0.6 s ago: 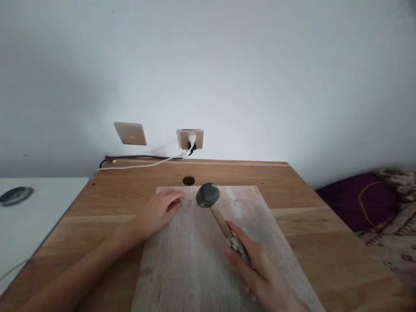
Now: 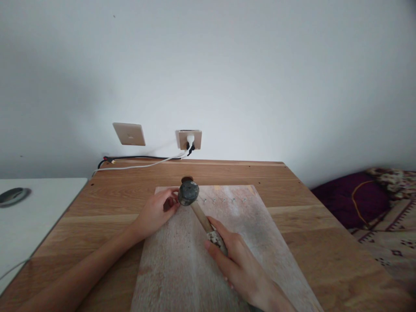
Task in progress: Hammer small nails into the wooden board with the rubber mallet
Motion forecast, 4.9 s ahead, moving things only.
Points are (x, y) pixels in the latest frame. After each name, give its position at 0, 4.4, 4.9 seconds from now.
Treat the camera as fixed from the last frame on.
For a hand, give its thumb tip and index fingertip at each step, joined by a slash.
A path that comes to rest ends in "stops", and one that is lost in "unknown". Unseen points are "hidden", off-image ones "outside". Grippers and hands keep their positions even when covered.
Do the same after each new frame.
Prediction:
rubber mallet with black head: (205, 223) (235, 245) (235, 245)
pale wooden board: (212, 244) (305, 243) (249, 238)
left hand: (177, 203)/(181, 198) (279, 279)/(280, 243) (196, 262)/(212, 238)
right hand: (208, 241)/(203, 220) (404, 298)/(374, 274) unknown

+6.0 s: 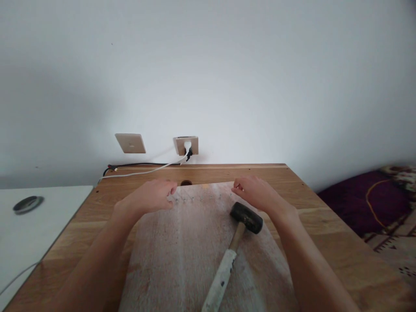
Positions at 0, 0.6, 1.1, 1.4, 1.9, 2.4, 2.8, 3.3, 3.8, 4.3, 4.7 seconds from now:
left hand: (167, 203)/(169, 200) (165, 204)/(167, 205) (169, 199)/(171, 204) (174, 201)/(174, 205) (177, 198)/(175, 204) (180, 197)/(180, 204) (183, 199)/(183, 204) (189, 200)/(182, 204) (182, 199)/(181, 204) (188, 200)/(185, 203) (184, 200)/(184, 203)
right hand: (235, 187)/(236, 192) (232, 193)/(235, 195) (227, 189)/(226, 196) (225, 192)/(224, 199) unknown

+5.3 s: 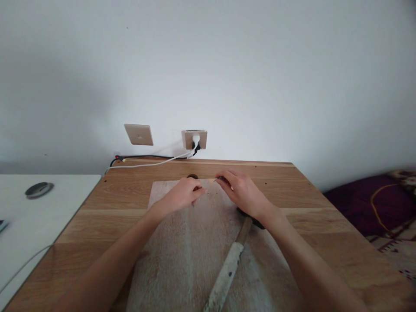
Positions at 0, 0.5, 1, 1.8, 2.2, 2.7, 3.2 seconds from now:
bunch of small nails: hidden hidden (178, 175) hidden hidden (206, 210) (208, 213)
left hand: (207, 190)/(199, 200) (211, 185)/(202, 188) (178, 166)/(178, 163) (219, 213)/(206, 218) (210, 214)/(202, 220) (203, 214)/(208, 222) (203, 214)/(211, 222)
right hand: (217, 181)/(213, 181) (201, 190)/(196, 191) (195, 203)/(198, 203) (242, 196)/(237, 189) (244, 271)/(236, 249) (252, 283)/(246, 262) (255, 282)/(246, 262)

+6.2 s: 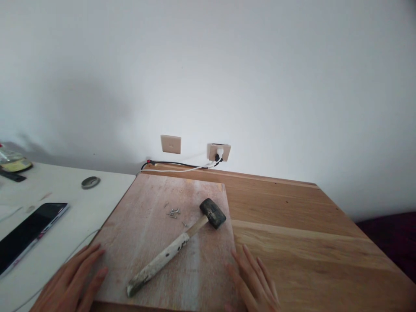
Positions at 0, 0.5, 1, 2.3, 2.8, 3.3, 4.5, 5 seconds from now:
rubber mallet with black head: (185, 236) (185, 236) (185, 236) (301, 249) (304, 249) (304, 229) (309, 233) (309, 237)
pale wooden board: (170, 227) (204, 227) (239, 237) stops
right hand: (227, 297)/(224, 263) (270, 288)/(262, 263) (292, 278)/(285, 249) (309, 268)/(303, 246) (311, 264)/(301, 246) (309, 240)/(301, 227) (313, 246)/(306, 234) (316, 248)/(307, 237)

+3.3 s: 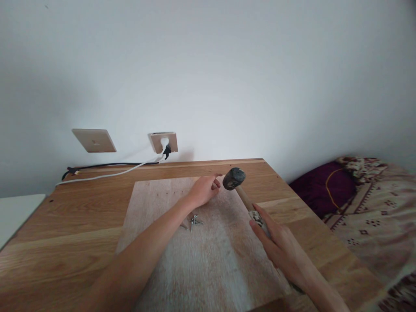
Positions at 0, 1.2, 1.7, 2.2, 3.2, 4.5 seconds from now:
rubber mallet with black head: (250, 207) (254, 211) (255, 213) (252, 210) (247, 207) (243, 212)
left hand: (217, 189)/(224, 177) (202, 219)/(202, 222) (198, 226)/(199, 230) (211, 185)/(215, 185) (207, 189)/(212, 191) (194, 218)/(192, 218)
right hand: (252, 219)/(248, 206) (255, 225)/(253, 211) (258, 226)/(254, 213) (256, 222)/(252, 210) (249, 219)/(246, 207) (247, 224)/(240, 210)

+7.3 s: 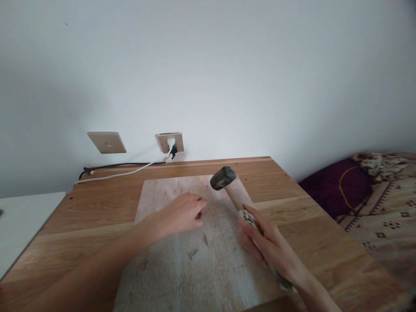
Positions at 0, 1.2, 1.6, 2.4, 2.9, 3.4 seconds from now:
rubber mallet with black head: (240, 207) (238, 200) (232, 203) (222, 207) (221, 206) (226, 203)
left hand: (197, 215)/(200, 218) (199, 186)/(202, 187) (197, 188)/(200, 189) (189, 192)/(194, 184) (209, 246)/(206, 252) (191, 190)/(197, 189)
right hand: (241, 220)/(237, 207) (239, 211)/(233, 201) (233, 214)/(226, 200) (224, 220)/(220, 202) (224, 219)/(219, 202) (228, 213)/(224, 198)

